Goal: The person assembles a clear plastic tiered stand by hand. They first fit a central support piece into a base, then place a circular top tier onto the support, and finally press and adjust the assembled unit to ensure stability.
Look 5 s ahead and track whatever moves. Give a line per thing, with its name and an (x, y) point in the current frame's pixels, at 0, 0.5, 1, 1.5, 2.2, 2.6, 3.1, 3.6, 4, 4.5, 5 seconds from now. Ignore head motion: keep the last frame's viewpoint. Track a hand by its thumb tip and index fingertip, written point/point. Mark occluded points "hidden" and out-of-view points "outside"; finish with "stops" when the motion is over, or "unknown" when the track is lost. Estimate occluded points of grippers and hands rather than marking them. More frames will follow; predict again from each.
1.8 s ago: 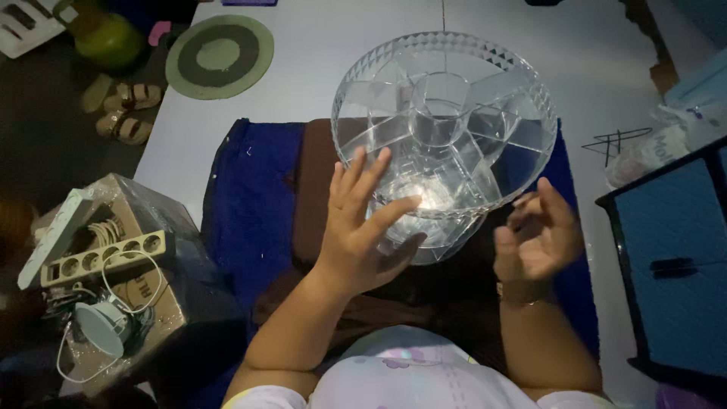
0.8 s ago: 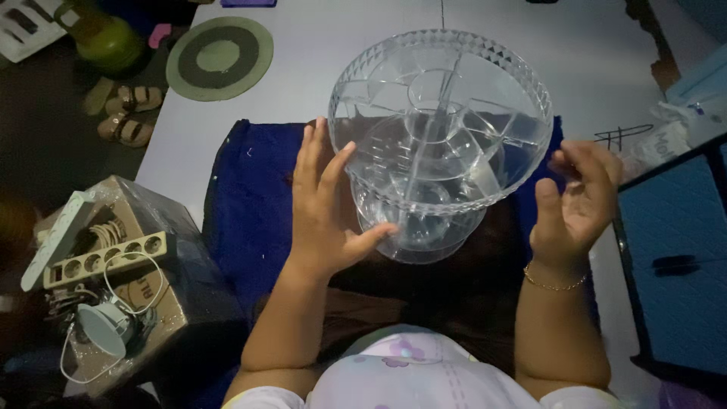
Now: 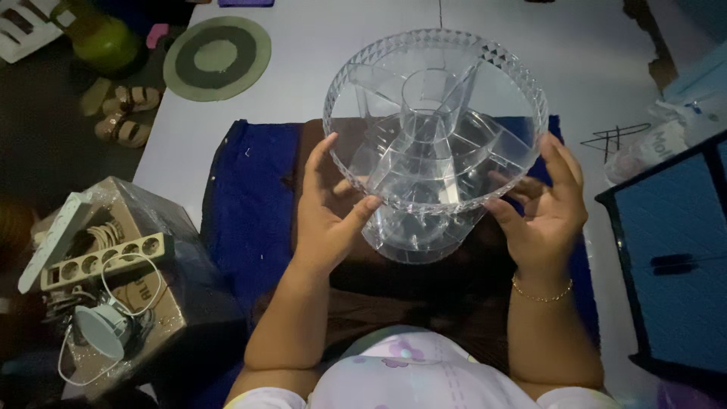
left hand: (379, 202)/(335, 136) (382, 195)/(335, 130) (419, 215)/(387, 139) (410, 163)/(396, 90) (423, 113)/(416, 63) (434, 122)/(421, 62) (441, 189)/(392, 94) (438, 193)/(385, 105) (393, 129)/(381, 62) (396, 145)/(384, 79) (408, 153)/(394, 79)
right hand: (485, 199)/(537, 143) (486, 200)/(536, 142) (483, 201)/(502, 153) (509, 149)/(512, 103) (447, 140)/(441, 93) (454, 139)/(449, 93) (477, 105)/(483, 60) (460, 145)/(488, 77) (472, 135)/(491, 65) (459, 186)/(474, 122) (471, 167)/(477, 114)

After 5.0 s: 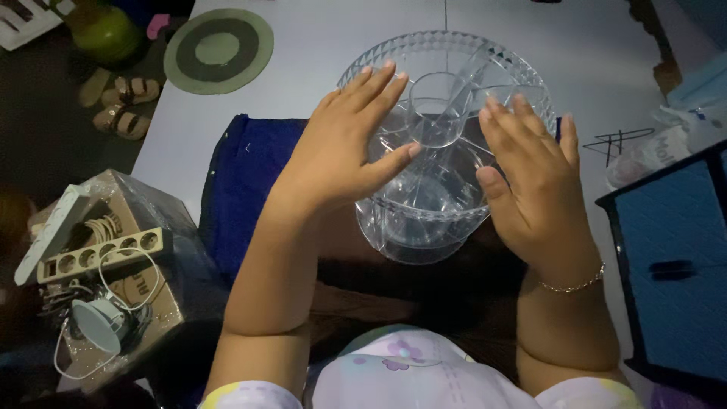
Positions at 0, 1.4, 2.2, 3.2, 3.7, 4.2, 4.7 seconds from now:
left hand: (413, 151)/(400, 76) (411, 210)/(402, 198) (415, 218)/(415, 202) (371, 192)/(374, 164) (391, 200)/(377, 151) (408, 210)/(386, 181) (424, 208)/(399, 184)
right hand: (477, 165)/(483, 113) (517, 196)/(524, 184) (472, 220)/(454, 210) (522, 205)/(499, 198) (450, 245)/(446, 237) (445, 234)/(442, 223) (464, 221)/(451, 221)

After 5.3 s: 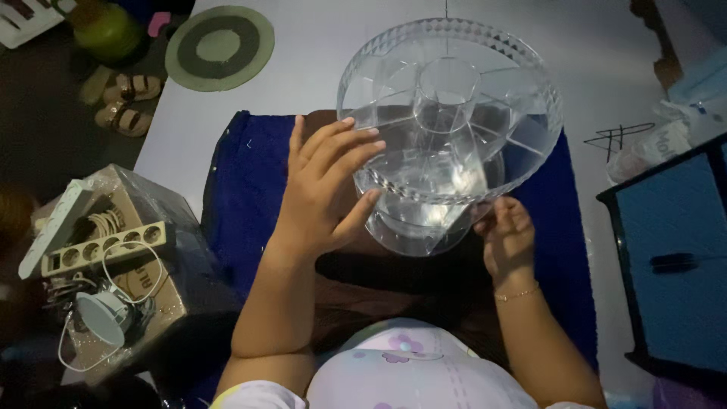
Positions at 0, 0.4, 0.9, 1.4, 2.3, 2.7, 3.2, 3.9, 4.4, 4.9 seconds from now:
left hand: (380, 189)/(380, 146) (393, 197)/(403, 167) (403, 199)/(387, 139) (411, 204)/(401, 144) (416, 207)/(421, 164) (394, 193)/(383, 149) (385, 187)/(373, 145) (422, 201)/(406, 160) (428, 204)/(402, 187) (433, 207)/(409, 180)
right hand: (500, 200)/(491, 203) (498, 208)/(517, 180) (466, 239)/(462, 235) (448, 228)/(443, 212) (493, 190)/(476, 187) (513, 165)/(491, 158) (527, 166)/(509, 160) (465, 211)/(461, 201) (457, 198)/(460, 190) (455, 198)/(453, 188)

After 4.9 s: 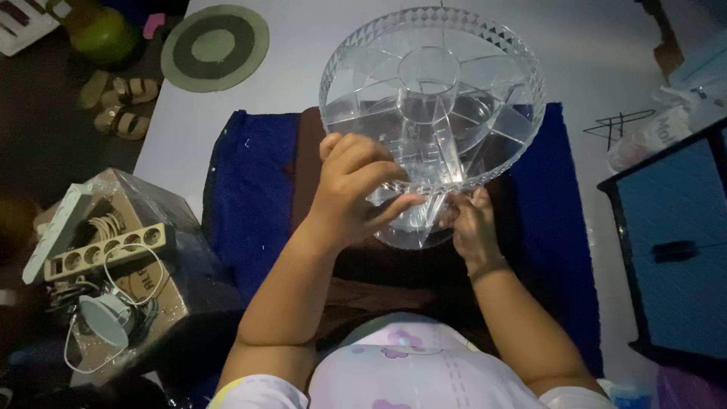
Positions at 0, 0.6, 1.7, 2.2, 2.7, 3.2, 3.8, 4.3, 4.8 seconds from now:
clear plastic tiered rotating organizer: (429, 123) (432, 125) (434, 125) (435, 125) (433, 127) (433, 128) (430, 130) (426, 130) (422, 140)
left hand: (425, 203)/(401, 177) (322, 122)/(343, 105) (305, 137)/(337, 132) (320, 129)/(351, 116) (325, 134)/(351, 123) (331, 120)/(319, 47) (423, 93)/(370, 32) (420, 107)/(362, 21) (429, 144)/(384, 58)
right hand: (452, 193)/(450, 183) (508, 194)/(518, 146) (504, 239)/(518, 168) (499, 209)/(506, 155) (501, 207)/(503, 157) (531, 184)/(557, 103) (493, 155)/(532, 86) (565, 121)/(572, 49) (466, 116)/(463, 52)

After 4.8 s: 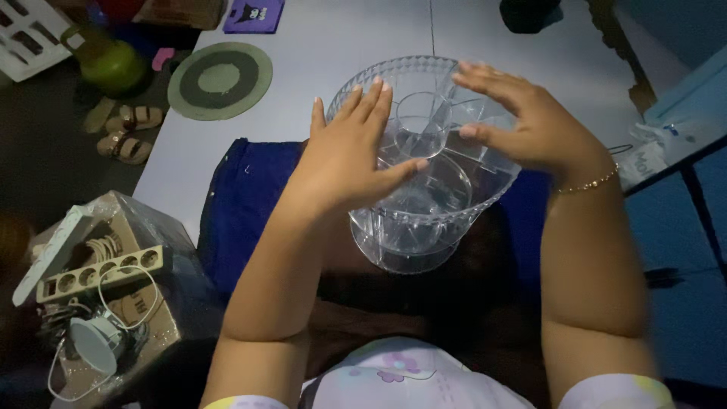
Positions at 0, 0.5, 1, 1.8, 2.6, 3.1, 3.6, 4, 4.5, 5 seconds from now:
clear plastic tiered rotating organizer: (418, 161) (420, 158) (426, 154) (422, 155) (419, 154) (422, 151) (418, 149) (417, 151) (417, 153) (425, 148)
left hand: (424, 165)/(382, 87) (405, 142)/(391, 80) (396, 135)/(382, 69) (415, 161)/(384, 87) (407, 168)/(383, 94) (334, 158)/(301, 95) (351, 190)/(308, 149) (344, 190)/(320, 146) (336, 176)/(308, 134) (364, 215)/(310, 160)
right hand: (459, 140)/(455, 82) (477, 123)/(476, 79) (480, 138)/(489, 100) (483, 157)/(483, 116) (490, 169)/(484, 124) (504, 184)/(492, 133) (453, 210)/(501, 165) (452, 212)/(499, 174) (439, 230)/(475, 193) (405, 260)/(418, 224)

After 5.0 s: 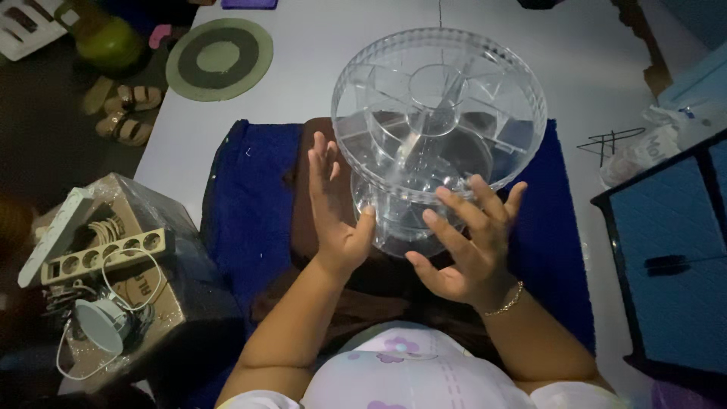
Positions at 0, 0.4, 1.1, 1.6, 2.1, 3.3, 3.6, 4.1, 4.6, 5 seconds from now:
left hand: (368, 206)/(313, 148) (367, 200)/(349, 150) (363, 195)/(338, 140) (351, 185)/(317, 127) (359, 206)/(349, 173) (353, 231)/(350, 195) (352, 227)/(345, 199) (364, 191)/(359, 169) (362, 190)/(359, 168) (362, 218)/(348, 160)
right hand: (410, 253)/(424, 216) (465, 207)/(491, 168) (440, 219)/(463, 182) (513, 217)/(546, 164) (498, 196)/(497, 186) (454, 242)/(465, 210) (452, 237)/(467, 217) (478, 215)/(478, 208) (475, 212)/(472, 207) (500, 211)/(508, 165)

